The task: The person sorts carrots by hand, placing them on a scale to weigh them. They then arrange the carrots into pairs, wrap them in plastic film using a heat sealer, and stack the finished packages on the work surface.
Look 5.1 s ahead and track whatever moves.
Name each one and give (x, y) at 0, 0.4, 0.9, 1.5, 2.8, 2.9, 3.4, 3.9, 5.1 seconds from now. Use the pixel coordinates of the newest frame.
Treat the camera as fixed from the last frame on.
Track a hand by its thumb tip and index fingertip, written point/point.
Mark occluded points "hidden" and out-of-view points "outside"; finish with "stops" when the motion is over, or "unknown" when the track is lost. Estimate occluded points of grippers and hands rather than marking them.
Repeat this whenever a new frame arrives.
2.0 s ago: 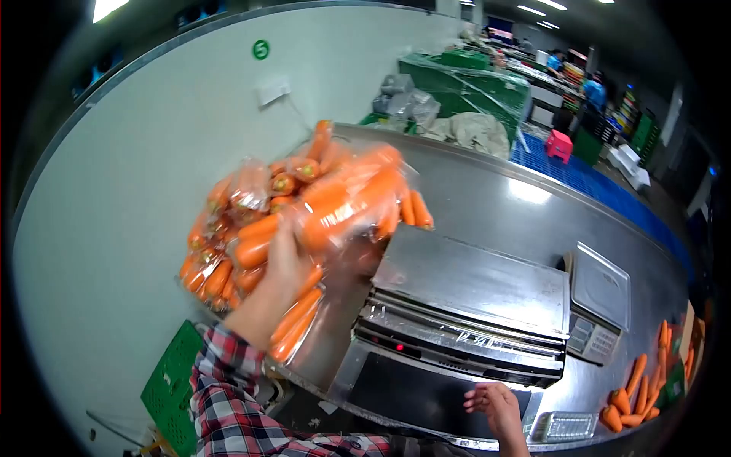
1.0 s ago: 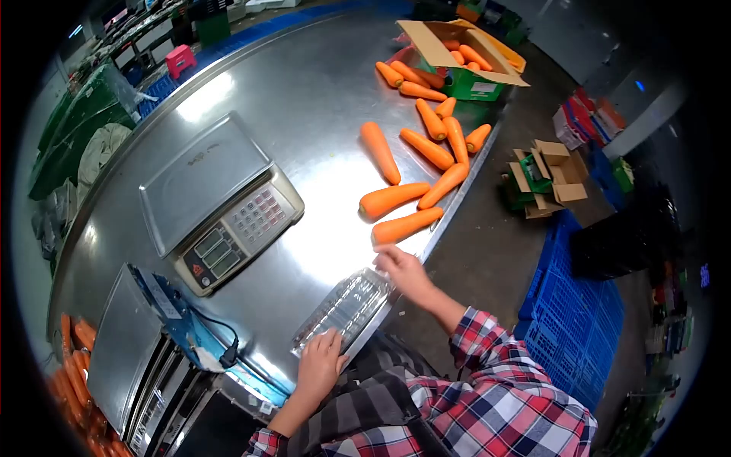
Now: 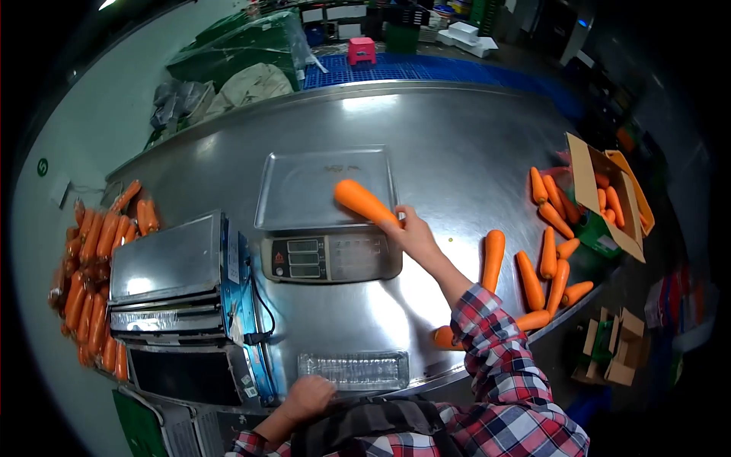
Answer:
thick orange carrot: (365, 203) (339, 224) (339, 224) (362, 197) (384, 335) (382, 331) (384, 332) (372, 331) (351, 331)
orange carrot: (548, 252) (548, 252) (548, 252) (548, 252) (548, 252) (548, 252) (539, 244) (429, 298) (366, 306)
clear plastic tray: (352, 369) (359, 356) (368, 337) (379, 327) (379, 327) (379, 327) (379, 327) (379, 327) (359, 319)
left hand: (329, 391)/(333, 385) (338, 343)/(344, 339) (373, 350)/(370, 342) (348, 364)/(335, 352) (354, 356)/(353, 328) (354, 355)/(350, 322) (355, 356)/(354, 325) (347, 347)/(342, 319) (325, 331)/(315, 312)
right hand: (385, 222)/(396, 216) (435, 265)/(440, 255) (415, 238)/(429, 215) (403, 221)/(423, 198) (508, 277)/(504, 281) (547, 263)/(552, 262) (530, 257)/(543, 255) (457, 321)/(452, 290) (412, 305)/(410, 300)

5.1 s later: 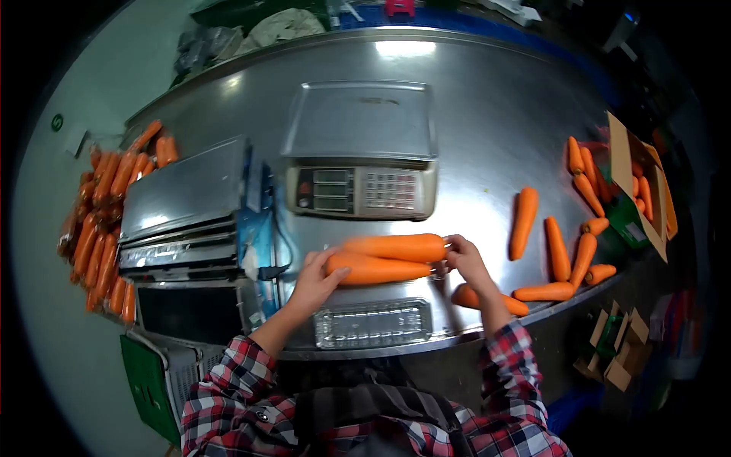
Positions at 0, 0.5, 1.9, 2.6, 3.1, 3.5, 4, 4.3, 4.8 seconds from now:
thick orange carrot: (377, 270) (147, 225) (128, 223) (128, 223) (130, 224) (131, 299) (153, 336) (128, 344) (118, 348)
orange carrot: (394, 247) (163, 200) (136, 206) (136, 206) (138, 207) (136, 282) (155, 315) (133, 329) (132, 354)
clear plastic tray: (385, 260) (161, 212) (131, 215) (131, 215) (134, 216) (134, 291) (154, 326) (131, 334) (129, 345)
sheet of clear plastic film: hidden hidden (104, 193) (146, 207) (143, 215) (140, 287) (158, 320) (138, 329) (134, 343)
left hand: (347, 269)/(338, 248) (128, 225)/(132, 213) (80, 189)/(82, 189) (128, 201)/(127, 198) (123, 212)/(127, 216) (119, 277)/(123, 281) (140, 335)/(149, 340) (127, 362)/(144, 348) (111, 306)/(111, 301)
right hand: (443, 251)/(440, 246) (199, 198)/(206, 188) (129, 142)/(129, 154) (161, 189)/(170, 188) (164, 195)/(171, 204) (163, 279)/(171, 290) (182, 297)/(186, 287) (145, 261)/(146, 259) (157, 351)/(162, 349)

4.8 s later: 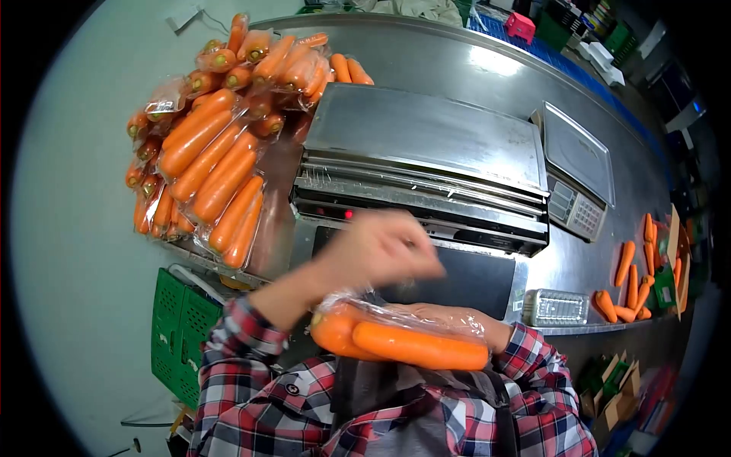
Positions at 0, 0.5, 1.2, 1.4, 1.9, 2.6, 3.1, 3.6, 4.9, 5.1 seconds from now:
thick orange carrot: (345, 337) (368, 314) (227, 37) hidden hidden hidden hidden hidden hidden hidden
orange carrot: (419, 346) (402, 292) (257, 39) hidden hidden hidden hidden hidden hidden hidden
large orange carrot: (625, 263) (625, 263) (625, 263) (625, 263) (625, 263) (626, 253) (596, 174) (603, 177) (609, 211) (604, 260)
clear plastic tray: (402, 331) (385, 299) (240, 38) hidden hidden hidden hidden hidden hidden hidden
clear plastic tray: hidden hidden hidden hidden (565, 309) (579, 277) (570, 279) (576, 273) (586, 270) (586, 270)
stack of clear plastic trays: (556, 307) (556, 307) (556, 307) (556, 307) (552, 310) (526, 314) stops
sheet of clear plastic film: (400, 326) (386, 298) (239, 39) hidden hidden hidden hidden hidden hidden hidden
left hand: (422, 262)/(428, 253) (307, 246)/(344, 266) (213, 43)/(221, 47) (244, 33)/(249, 37) (552, 331)/(563, 318) (580, 291)/(589, 285) (568, 291)/(571, 285) (575, 282)/(578, 277) (600, 206)/(615, 190) (597, 264)/(608, 243)
right hand: (421, 333)/(398, 329) (478, 278)/(441, 286) (487, 293)/(481, 286) (513, 311)/(503, 307) (601, 308)/(594, 306) (632, 258)/(633, 256) (612, 196)/(617, 180) (602, 282)/(607, 266) (636, 279)/(635, 274) (640, 265)/(640, 261)

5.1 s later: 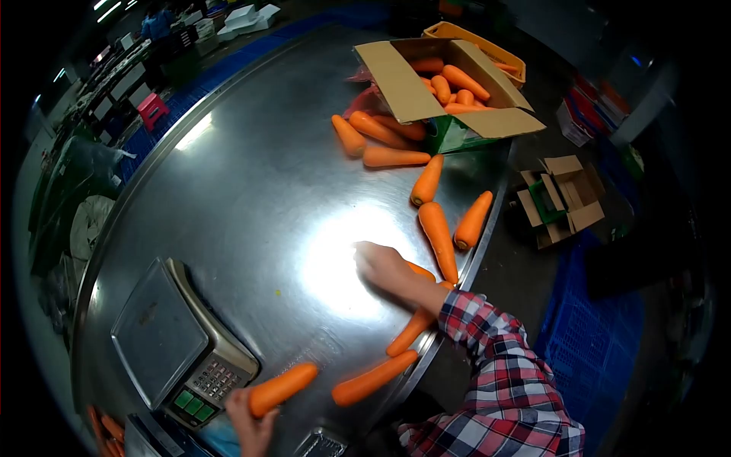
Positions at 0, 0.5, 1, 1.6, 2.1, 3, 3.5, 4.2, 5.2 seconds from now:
large orange carrot: (281, 388) (302, 383) (308, 394) (297, 405) (296, 406) outside stops
tapered orange carrot: (395, 157) (396, 160) (346, 278) (308, 388) (304, 390) outside outside stops
clear plastic tray: (297, 368) (297, 368) (297, 368) (297, 368) (301, 395) outside outside stops
sheet of clear plastic film: hidden hidden hidden hidden hidden hidden outside outside (149, 444)
left hand: (275, 413)/(248, 390) (292, 409)/(263, 392) (291, 416)/(268, 396) (277, 425)/(253, 410) (278, 427)/(257, 412) unknown
right hand: (359, 258)/(354, 248) (371, 171)/(369, 145) (386, 282)/(372, 251) (339, 380)/(329, 364) (345, 375)/(348, 377) outside outside unknown

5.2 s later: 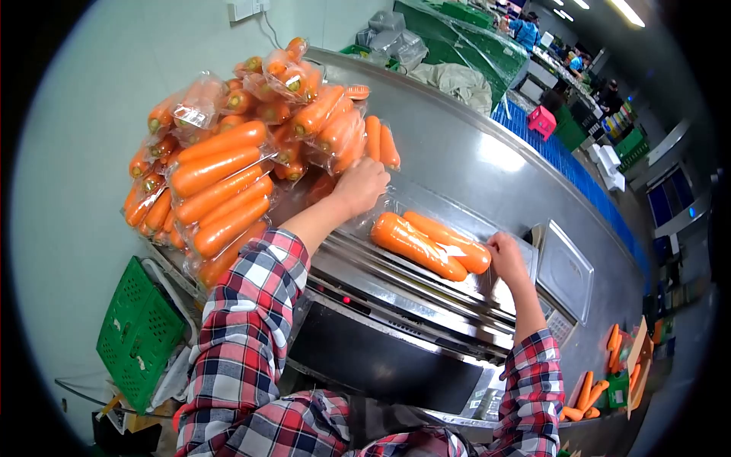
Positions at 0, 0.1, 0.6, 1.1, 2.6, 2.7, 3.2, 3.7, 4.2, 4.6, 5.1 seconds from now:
large orange carrot: (416, 247) (416, 247) (416, 247) (420, 246) (426, 248) (437, 265) (528, 368) (545, 390) (635, 381) (628, 366) (628, 366)
orange carrot: (585, 391) (585, 391) (585, 391) (585, 391) (585, 391) (585, 391) (585, 391) (585, 391) (585, 391) (585, 391) (573, 367)
sheet of clear plastic film: (432, 228) (438, 219) (376, 367) (359, 376) stops
left hand: (386, 189)/(381, 180) (388, 173)/(380, 174) (325, 382)/(325, 380) (382, 247)/(403, 211) (402, 251)/(414, 213) (413, 261)/(421, 221) (546, 370)/(547, 344) (547, 371)/(552, 361) (534, 360)/(530, 359) (520, 364)/(518, 364) (517, 366)/(515, 365)
right hand: (487, 247)/(490, 248) (499, 235)/(500, 239) (412, 406)/(413, 398) (428, 403)/(431, 392) (473, 262)/(487, 240) (483, 290)/(488, 262) (557, 398)/(546, 377) (556, 407)/(547, 407) (638, 386)/(634, 386) (601, 375)/(598, 378) (576, 365)/(568, 369)

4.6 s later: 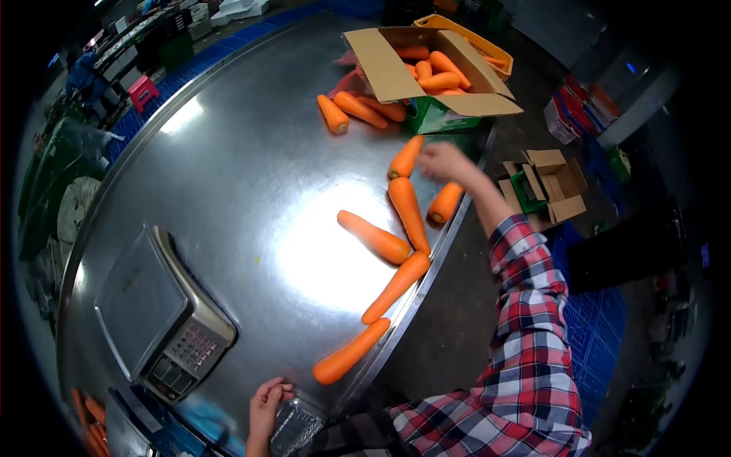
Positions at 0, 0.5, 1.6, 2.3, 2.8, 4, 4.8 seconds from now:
orange carrot: (375, 236) (350, 242) (126, 305) (121, 276) hidden hidden hidden
left hand: (278, 388)/(282, 380) (276, 402)/(279, 393) outside outside unknown
right hand: (417, 158)/(421, 162) (347, 240)/(355, 245) (169, 267)/(174, 228) (135, 283)/(144, 260) unknown

